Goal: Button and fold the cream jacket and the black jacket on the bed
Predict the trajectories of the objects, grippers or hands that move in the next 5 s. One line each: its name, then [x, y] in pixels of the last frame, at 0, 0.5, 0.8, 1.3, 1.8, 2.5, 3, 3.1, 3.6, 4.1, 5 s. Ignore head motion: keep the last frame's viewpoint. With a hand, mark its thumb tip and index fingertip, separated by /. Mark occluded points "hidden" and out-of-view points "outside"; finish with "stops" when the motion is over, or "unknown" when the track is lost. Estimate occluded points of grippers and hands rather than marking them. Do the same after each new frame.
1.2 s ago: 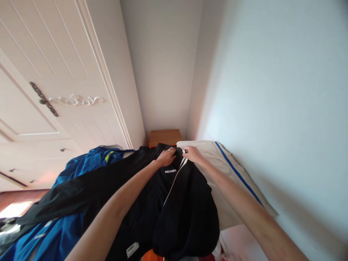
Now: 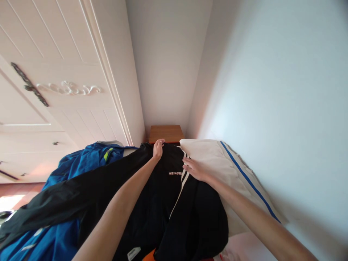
black jacket: [162, 199] [159, 196] [159, 197] [160, 198] [157, 204] [161, 207] [163, 205] [163, 205] [162, 204] [162, 202] [163, 200]
left hand: [161, 142]/[166, 139] [145, 149]/[144, 145] [146, 152]/[143, 144] [146, 147]/[144, 142] [171, 163]/[169, 160] [180, 159]/[180, 162] [187, 157]/[184, 156] [183, 154]/[181, 156] [186, 148]/[181, 149] [184, 143]/[180, 149] [168, 141]/[167, 147]
right hand: [184, 164]/[181, 159] [167, 146]/[168, 140] [168, 151]/[171, 149] [168, 147]/[170, 145] [192, 155]/[188, 148] [206, 170]/[209, 176] [195, 166]/[195, 162] [196, 166]/[195, 164] [194, 159]/[194, 162] [198, 159]/[198, 162] [194, 153]/[192, 150]

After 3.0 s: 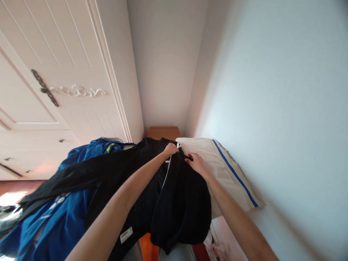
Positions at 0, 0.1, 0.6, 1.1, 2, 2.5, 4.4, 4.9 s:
black jacket: [157, 192] [157, 192] [156, 191] [156, 190] [157, 188] [153, 190] [149, 197] [153, 194]
left hand: [180, 151]/[177, 151] [177, 149]/[174, 150] [179, 144]/[175, 145] [178, 140]/[174, 145] [163, 137]/[162, 143] [132, 177]/[134, 169] [125, 234]/[128, 229] [128, 236]/[129, 229]
right hand: [187, 159]/[187, 156] [187, 159]/[187, 158] [185, 153]/[185, 156] [189, 153]/[189, 156] [187, 148]/[184, 146] [172, 155]/[170, 152] [190, 160]/[191, 158] [193, 158]/[194, 158]

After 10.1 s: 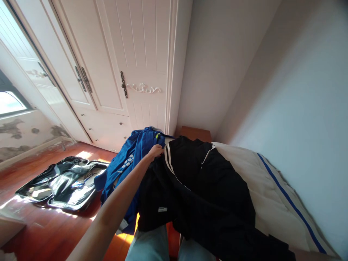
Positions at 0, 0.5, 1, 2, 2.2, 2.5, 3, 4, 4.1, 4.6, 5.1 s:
left hand: [165, 151]/[165, 151] [172, 145]/[169, 136] [164, 158]/[163, 154] [161, 156]/[161, 156] [166, 151]/[165, 152] [165, 153]/[166, 155] [165, 149]/[165, 152] [160, 149]/[161, 154] [160, 150]/[160, 154] [184, 157]/[179, 148] [169, 142]/[171, 140]

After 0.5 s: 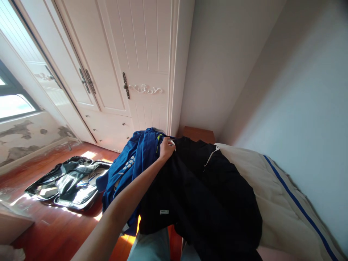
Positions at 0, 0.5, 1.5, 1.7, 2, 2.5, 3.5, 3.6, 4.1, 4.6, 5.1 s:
left hand: [174, 146]/[171, 138] [165, 159]/[165, 156] [163, 158]/[163, 157] [168, 153]/[167, 153] [167, 154]/[168, 156] [167, 150]/[167, 153] [162, 150]/[163, 155] [162, 151]/[162, 155] [187, 159]/[182, 149] [171, 143]/[173, 141] [170, 141]/[171, 145]

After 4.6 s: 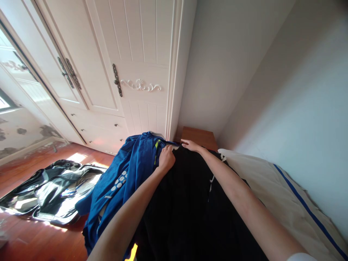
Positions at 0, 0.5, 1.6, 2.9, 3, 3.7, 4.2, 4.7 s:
black jacket: [200, 204] [199, 202] [199, 208] [204, 232] [204, 234] [195, 219] [199, 215] [200, 214]
left hand: [172, 153]/[174, 149] [171, 149]/[171, 153] [176, 164]/[177, 158] [178, 192]/[171, 179] [175, 184]/[172, 175] [160, 166]/[161, 162] [162, 168]/[162, 164] [160, 167]/[159, 164]
right hand: [180, 144]/[180, 141] [180, 147]/[181, 145] [181, 169]/[176, 160] outside outside/[217, 260] [168, 178]/[168, 164] [169, 157]/[170, 154] [171, 148]/[171, 148]

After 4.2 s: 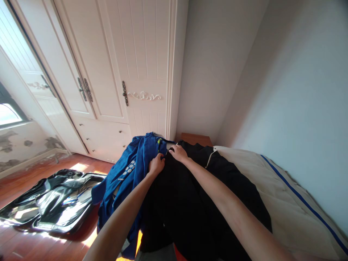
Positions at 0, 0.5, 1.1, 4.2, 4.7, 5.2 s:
black jacket: [198, 197] [199, 197] [198, 198] [190, 236] outside [207, 245]
left hand: [164, 159]/[163, 156] [162, 157]/[161, 156] [185, 172]/[184, 159] outside outside/[137, 260] outside
right hand: [170, 151]/[171, 149] [171, 145]/[171, 145] [187, 152]/[186, 146] unknown

